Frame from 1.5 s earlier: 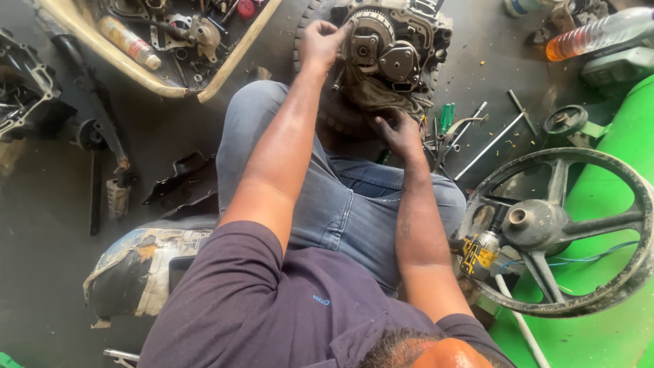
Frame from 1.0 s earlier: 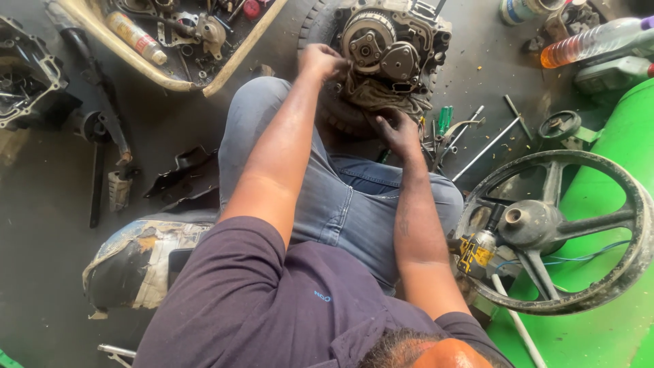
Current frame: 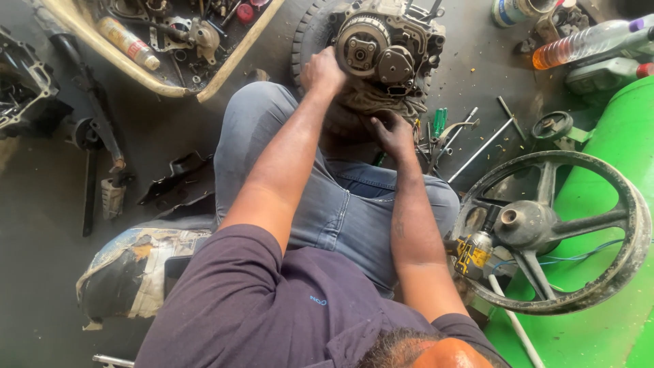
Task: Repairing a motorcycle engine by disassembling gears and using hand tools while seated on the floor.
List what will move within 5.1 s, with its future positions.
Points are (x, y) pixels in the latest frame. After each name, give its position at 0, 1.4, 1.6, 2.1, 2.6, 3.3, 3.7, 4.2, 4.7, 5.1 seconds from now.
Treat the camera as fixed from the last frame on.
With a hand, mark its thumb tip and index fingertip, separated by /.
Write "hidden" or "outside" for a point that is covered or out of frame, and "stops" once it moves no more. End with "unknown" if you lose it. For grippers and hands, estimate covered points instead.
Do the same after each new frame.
motorcycle engine with exposed clutch gears: (387, 50) (384, 53) (384, 50) (393, 49) (404, 52) (413, 51) (417, 49) stops
dirty grey-brown rag: (378, 101) (373, 102) (372, 101) (464, 124) (446, 136) (471, 156) stops
left hand: (340, 70)/(335, 60) (325, 62)/(322, 55) (339, 40)/(329, 25) (377, 93)/(405, 41) (393, 98)/(399, 51) (394, 99)/(413, 43) (409, 91)/(410, 45) (395, 93)/(423, 56) (398, 92)/(427, 54) (393, 91)/(424, 59)
right hand: (373, 118)/(378, 111) (375, 121)/(395, 108) (388, 119)/(393, 110) (508, 127)/(498, 118) (485, 106)/(456, 127) (437, 104)/(438, 111) (434, 103)/(434, 108) stops

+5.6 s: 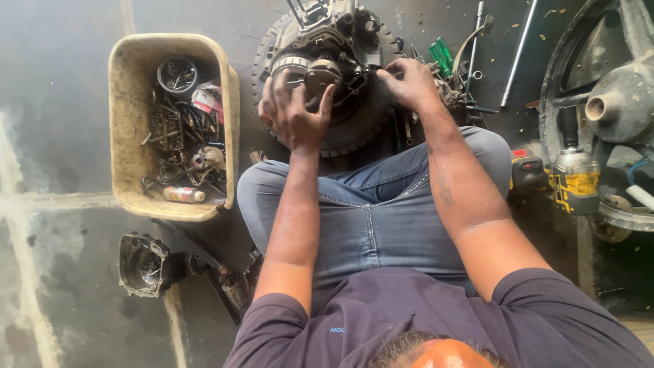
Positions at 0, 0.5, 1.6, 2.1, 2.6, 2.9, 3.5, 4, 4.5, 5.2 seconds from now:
left hand: (333, 87)/(305, 87) (350, 88)/(322, 58) (344, 79)/(312, 58) (352, 86)/(318, 51) (340, 78)/(306, 60) (345, 82)/(305, 50) (334, 76)/(302, 71) (341, 75)/(303, 62) (366, 93)/(359, 85) (336, 93)/(277, 52)

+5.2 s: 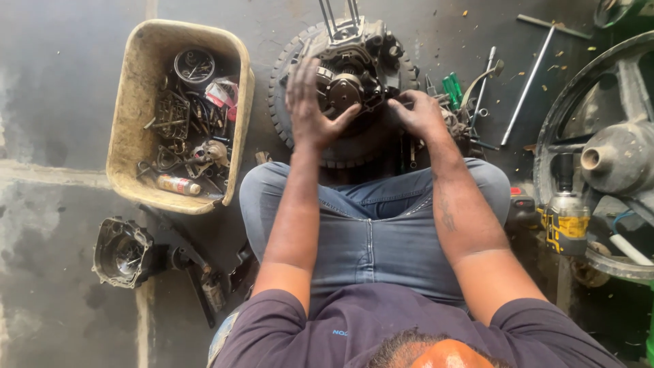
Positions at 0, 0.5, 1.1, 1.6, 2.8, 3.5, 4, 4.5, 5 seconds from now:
left hand: (359, 107)/(313, 59) (338, 109)/(301, 62) (340, 103)/(301, 64) (340, 101)/(301, 64) (342, 98)/(300, 65) (340, 99)/(303, 63) (340, 103)/(288, 69) (344, 103)/(301, 61) (346, 102)/(302, 62)

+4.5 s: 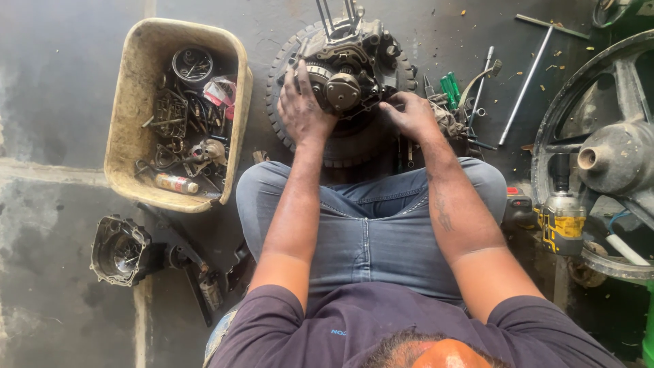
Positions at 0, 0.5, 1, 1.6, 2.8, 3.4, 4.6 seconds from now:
motorcycle engine with exposed clutch gears: (343, 72) (344, 72) (345, 70) (346, 68) (346, 75) (341, 76) (335, 83)
dirty grey-brown rag: (450, 122) (450, 122) (450, 122) (450, 122) (450, 122) (387, 122) (360, 125)
left hand: (341, 102)/(299, 60) (344, 101)/(300, 61) (341, 107)/(317, 62) (349, 100)/(303, 57) (349, 109)/(303, 64) (344, 101)/(299, 68) (323, 108)/(302, 67)
right hand: (381, 104)/(391, 100) (381, 104)/(391, 100) (382, 106)/(391, 100) (383, 103)/(392, 98) (437, 80)/(443, 81) (417, 78)/(421, 75) (379, 55)/(384, 56)

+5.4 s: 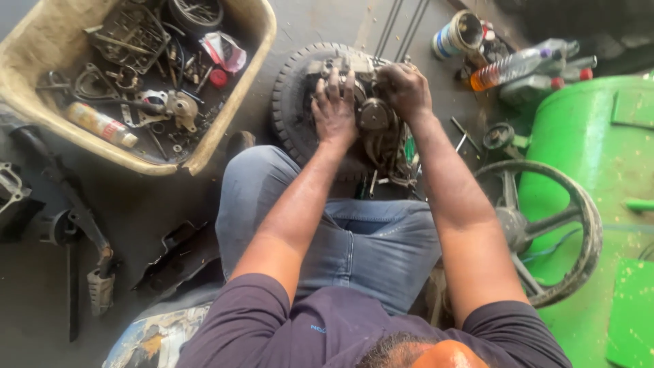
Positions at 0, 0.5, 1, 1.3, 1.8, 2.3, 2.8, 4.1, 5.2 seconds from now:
motorcycle engine with exposed clutch gears: (362, 96) (363, 95) (364, 85) (364, 81) (363, 81) (362, 83) (360, 82) (373, 85) (373, 90)
dirty grey-brown rag: (386, 131) (384, 123) (390, 127) (400, 105) (388, 116) (388, 119) (381, 108) (455, 159) (455, 159)
left hand: (349, 111)/(350, 70) (347, 114)/(352, 70) (342, 104)/(353, 63) (342, 100)/(353, 58) (343, 100)/(352, 58) (341, 100)/(351, 60) (339, 104)/(357, 61) (358, 110)/(349, 57) (350, 115)/(355, 57)
right hand: (379, 77)/(378, 70) (370, 71)/(377, 67) (408, 107)/(415, 106) (412, 54)/(425, 52) (391, 66)/(399, 66) (394, 75)/(402, 78) (361, 65)/(374, 61) (417, 128)/(418, 131) (398, 130)/(398, 132)

